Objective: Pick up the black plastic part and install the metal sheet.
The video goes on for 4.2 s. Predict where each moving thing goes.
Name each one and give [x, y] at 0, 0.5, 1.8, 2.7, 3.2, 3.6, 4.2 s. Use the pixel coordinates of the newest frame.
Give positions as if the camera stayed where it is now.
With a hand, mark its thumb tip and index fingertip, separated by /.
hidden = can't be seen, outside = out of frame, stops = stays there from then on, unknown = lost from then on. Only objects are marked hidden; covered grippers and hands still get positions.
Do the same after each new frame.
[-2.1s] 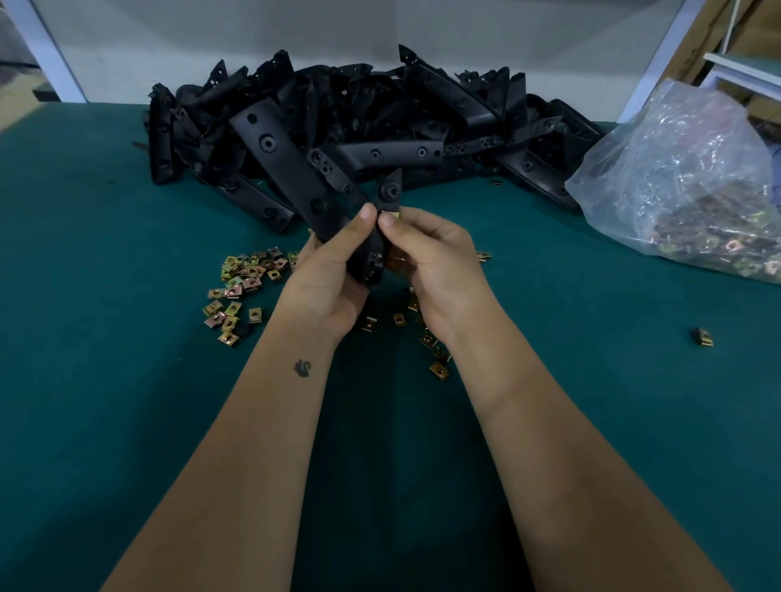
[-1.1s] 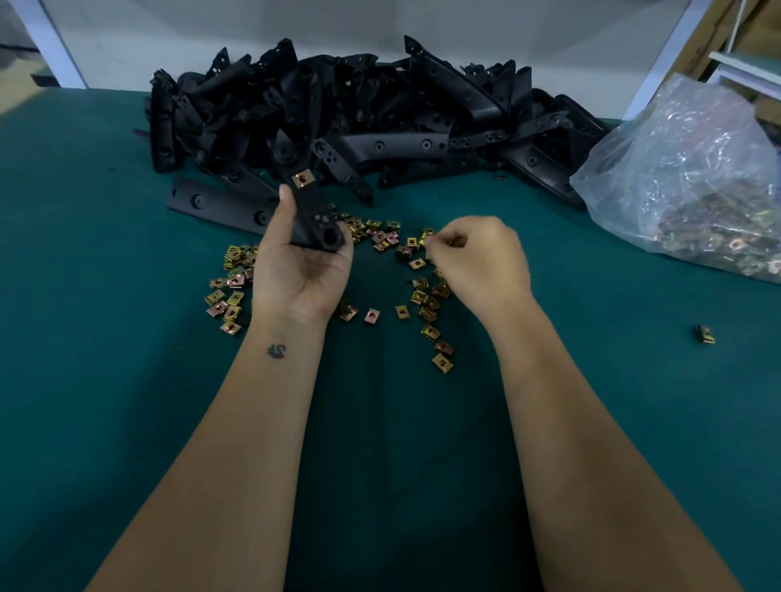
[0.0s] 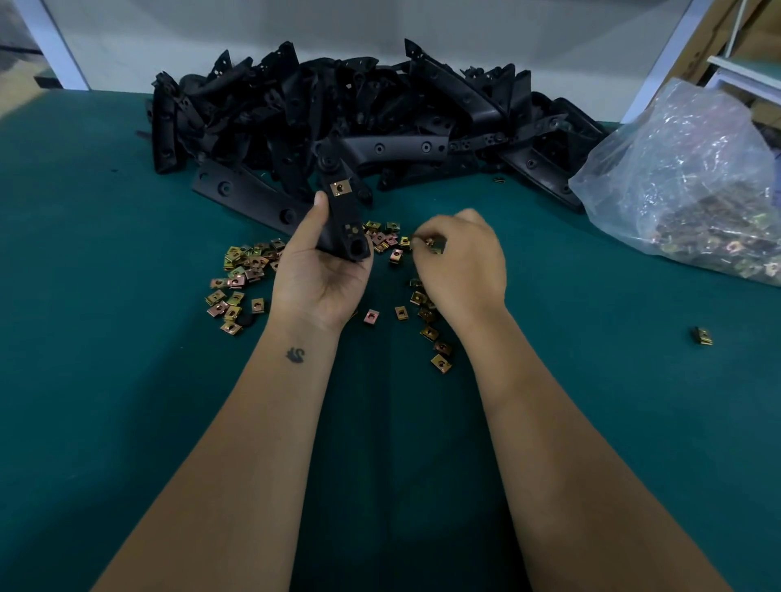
black angled plastic part: [283, 210] [292, 210] [292, 202] [286, 202] [298, 197] [293, 204] [302, 203]
small brass metal clip: [340, 188] [351, 188] [352, 187] [345, 191] [360, 200] [353, 195] [363, 203]
small brass metal clip: [415, 238] hidden [369, 231] [362, 231] [370, 235] [366, 233] hidden
left hand: [332, 197]/[339, 204] [342, 198]/[357, 199] [335, 200]/[358, 201] [329, 207]/[345, 208] [342, 210]/[344, 209] [339, 207]/[348, 211] [344, 211]/[352, 211]
right hand: [417, 237]/[410, 237] [381, 213]/[390, 215] [373, 226]/[380, 220] [352, 240]/[369, 229] [356, 249]/[376, 234] stops

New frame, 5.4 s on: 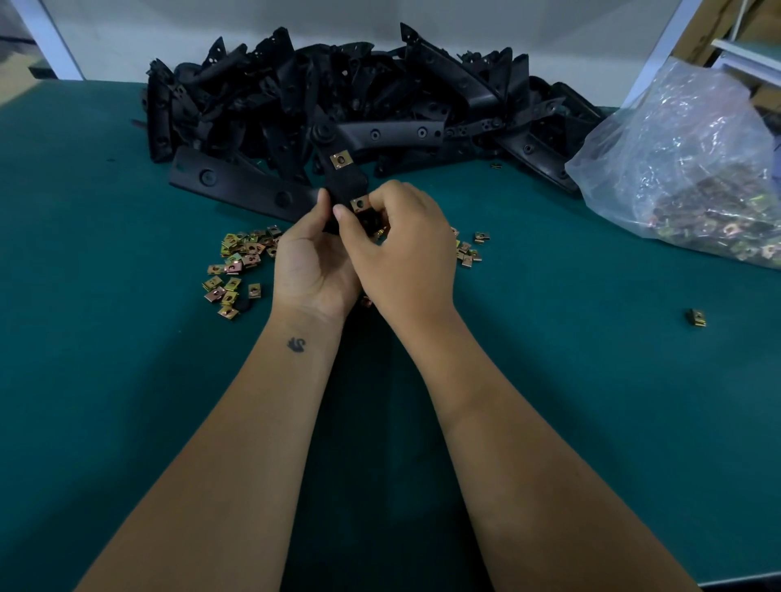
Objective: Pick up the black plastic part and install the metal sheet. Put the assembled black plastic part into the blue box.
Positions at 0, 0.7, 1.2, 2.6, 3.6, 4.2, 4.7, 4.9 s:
black angled plastic part: [281, 197] [312, 192] [417, 192] outside hidden hidden hidden hidden
small brass metal clip: [340, 159] [390, 176] [467, 126] hidden hidden hidden hidden hidden
small brass metal clip: [360, 204] [440, 180] [497, 163] hidden hidden hidden hidden hidden
left hand: [334, 195]/[353, 187] [346, 191]/[355, 176] [362, 173]/[355, 179] outside [645, 283]/[682, 289] [352, 237]/[380, 231] [349, 212]/[363, 197] [347, 213]/[365, 202]
right hand: [340, 206]/[366, 216] [368, 186]/[387, 173] [466, 187]/[476, 181] outside [687, 227]/[667, 226] [373, 202]/[357, 212] [338, 183]/[336, 184] [356, 152]/[357, 178]

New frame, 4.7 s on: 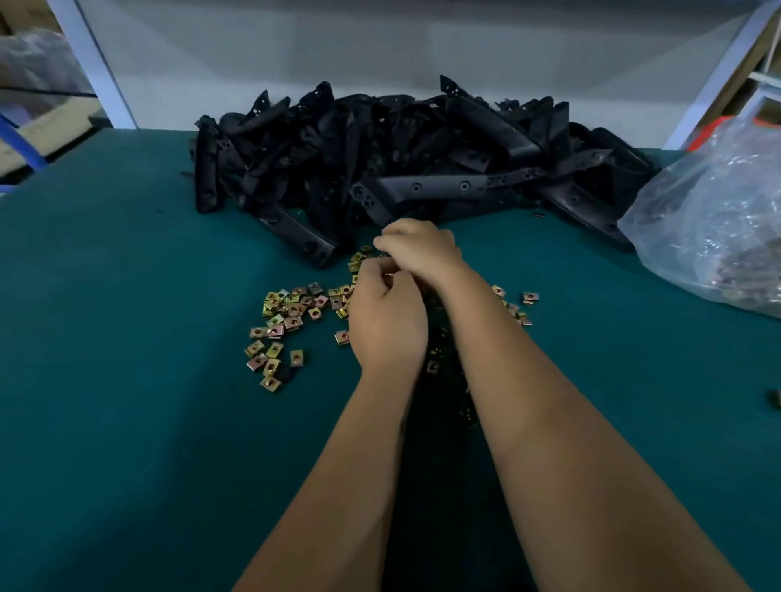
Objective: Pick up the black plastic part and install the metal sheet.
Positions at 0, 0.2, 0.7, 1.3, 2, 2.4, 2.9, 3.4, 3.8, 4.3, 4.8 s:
black angled plastic part: [415, 188] [417, 181] [435, 209] [273, 273] [308, 247] [323, 248] [357, 247] [361, 247] [368, 247] [360, 250] [358, 248]
small brass metal clip: hidden hidden hidden hidden [409, 288] [430, 279] [460, 259] [465, 265] [460, 268] stops
left hand: [393, 276]/[408, 260] [392, 276]/[411, 267] [388, 235]/[441, 256] [349, 246]/[340, 243] [386, 260]/[359, 233] [402, 265]/[375, 235] [426, 267]/[414, 247] [429, 270]/[419, 254] [434, 274]/[422, 253] [428, 272]/[417, 246] [422, 257]/[422, 253]
right hand: [379, 240]/[375, 238] [399, 211]/[398, 235] [463, 262]/[492, 279] [424, 289]/[434, 307] [407, 293]/[411, 288] [429, 291]/[429, 276] [457, 269]/[464, 257] [456, 281]/[472, 267] [458, 272]/[463, 259] [441, 277]/[437, 252] [456, 270]/[461, 255]

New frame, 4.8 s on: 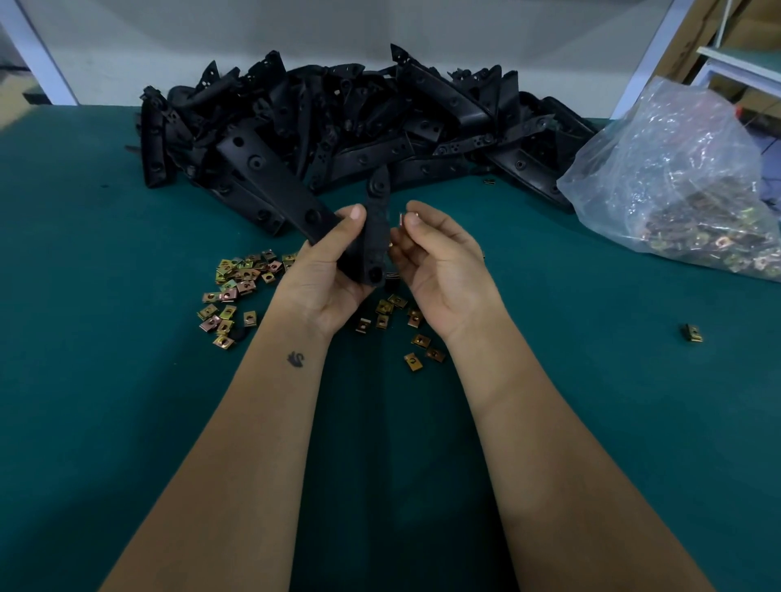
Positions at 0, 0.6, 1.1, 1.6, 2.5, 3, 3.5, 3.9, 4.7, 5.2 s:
black angled plastic part: [309, 211] [315, 212] [318, 212] [315, 209] [326, 211] [331, 210] [329, 211] [296, 213] [278, 205] [216, 209]
small brass metal clip: [402, 220] [396, 218] hidden hidden hidden hidden hidden [358, 199] [359, 201] [281, 182]
left hand: [363, 211]/[368, 211] [370, 214]/[374, 216] [373, 216]/[373, 220] [368, 212]/[363, 219] [376, 224]/[368, 228] [382, 220]/[377, 230] [379, 220]/[375, 229] [334, 200]/[362, 196] [334, 215]/[323, 205] [270, 217]/[254, 209]
right hand: [401, 227]/[404, 211] [392, 230]/[384, 219] [393, 228]/[403, 209] [386, 231]/[406, 211] [389, 243]/[417, 222] [393, 236]/[424, 221] [386, 234]/[410, 219] [378, 187]/[374, 206] [393, 212]/[384, 241] [316, 231]/[315, 201]

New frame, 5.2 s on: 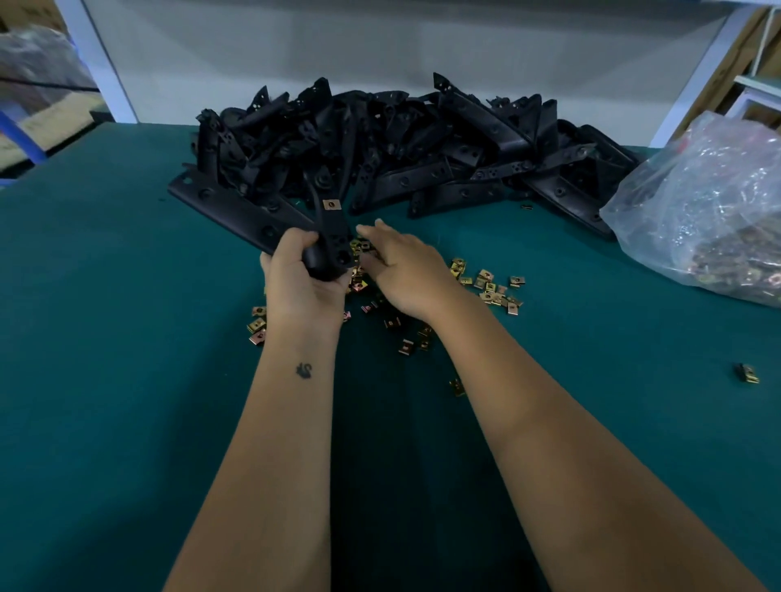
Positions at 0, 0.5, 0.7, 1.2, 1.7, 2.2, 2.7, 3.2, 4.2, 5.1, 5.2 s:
black angled plastic part: [271, 227] [277, 229] [289, 229] [318, 204] [323, 223] [336, 227] [341, 224] [351, 218] [356, 209] [356, 204] [365, 205]
small brass metal clip: [332, 204] [338, 207] [349, 207] [386, 198] [382, 208] [390, 212] [398, 212] [414, 207] [424, 209] [424, 205] [432, 215]
small brass metal clip: hidden hidden hidden hidden [428, 229] [424, 235] [414, 253] hidden hidden hidden hidden
left hand: [320, 236]/[304, 228] [327, 237]/[310, 230] [338, 238]/[324, 231] [367, 230]/[355, 207] [387, 237]/[371, 232] [394, 253]/[397, 235] [400, 255]/[398, 239] [411, 247]/[405, 225] [408, 244]/[406, 221] [410, 242]/[406, 215] [412, 246]/[412, 220]
right hand: [360, 251]/[360, 222] [413, 284]/[370, 264] [446, 280]/[403, 267] [424, 282]/[410, 277] [428, 240]/[427, 227] [427, 246]/[424, 237] [414, 258]/[412, 256] [419, 248]/[418, 248] [419, 254]/[422, 256] [414, 252]/[424, 259] [413, 258]/[429, 269]

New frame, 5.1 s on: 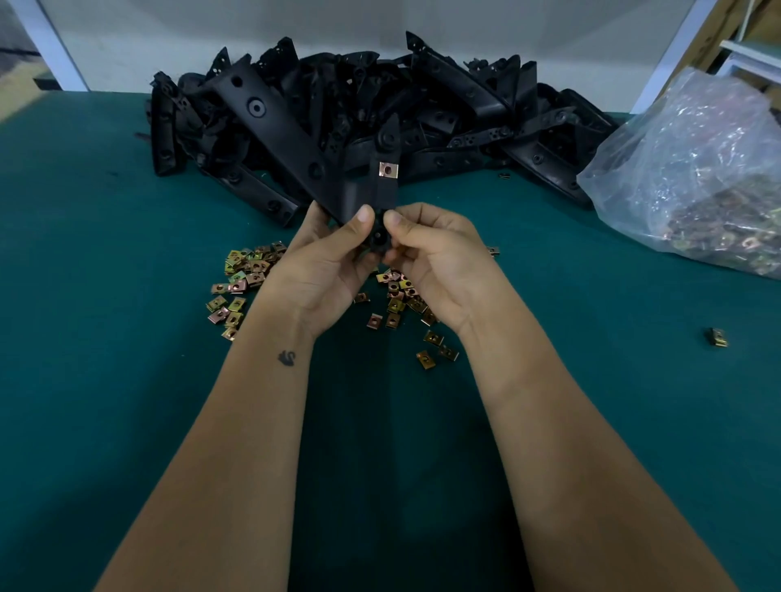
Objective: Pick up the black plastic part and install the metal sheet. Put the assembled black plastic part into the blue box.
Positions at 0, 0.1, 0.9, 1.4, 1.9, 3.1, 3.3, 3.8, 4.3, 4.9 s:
black angled plastic part: [314, 168] [323, 170] [322, 173] [306, 196] [309, 207] [499, 238] [705, 293] outside outside hidden
small brass metal clip: [388, 170] [397, 180] [395, 175] [375, 165] [368, 161] [568, 190] outside hidden hidden hidden
small brass metal clip: hidden hidden hidden [392, 206] [392, 203] [587, 230] outside hidden hidden hidden
left hand: [373, 210]/[370, 181] [376, 213]/[377, 186] [378, 211]/[377, 193] [362, 216]/[365, 195] [367, 219]/[373, 203] [486, 219]/[452, 209] [671, 266]/[654, 259] outside outside outside
right hand: [380, 222]/[389, 228] [379, 228]/[395, 238] [381, 221]/[391, 234] [368, 211]/[379, 206] [374, 207]/[396, 216] [530, 246]/[538, 240] [725, 288]/[747, 292] outside unknown

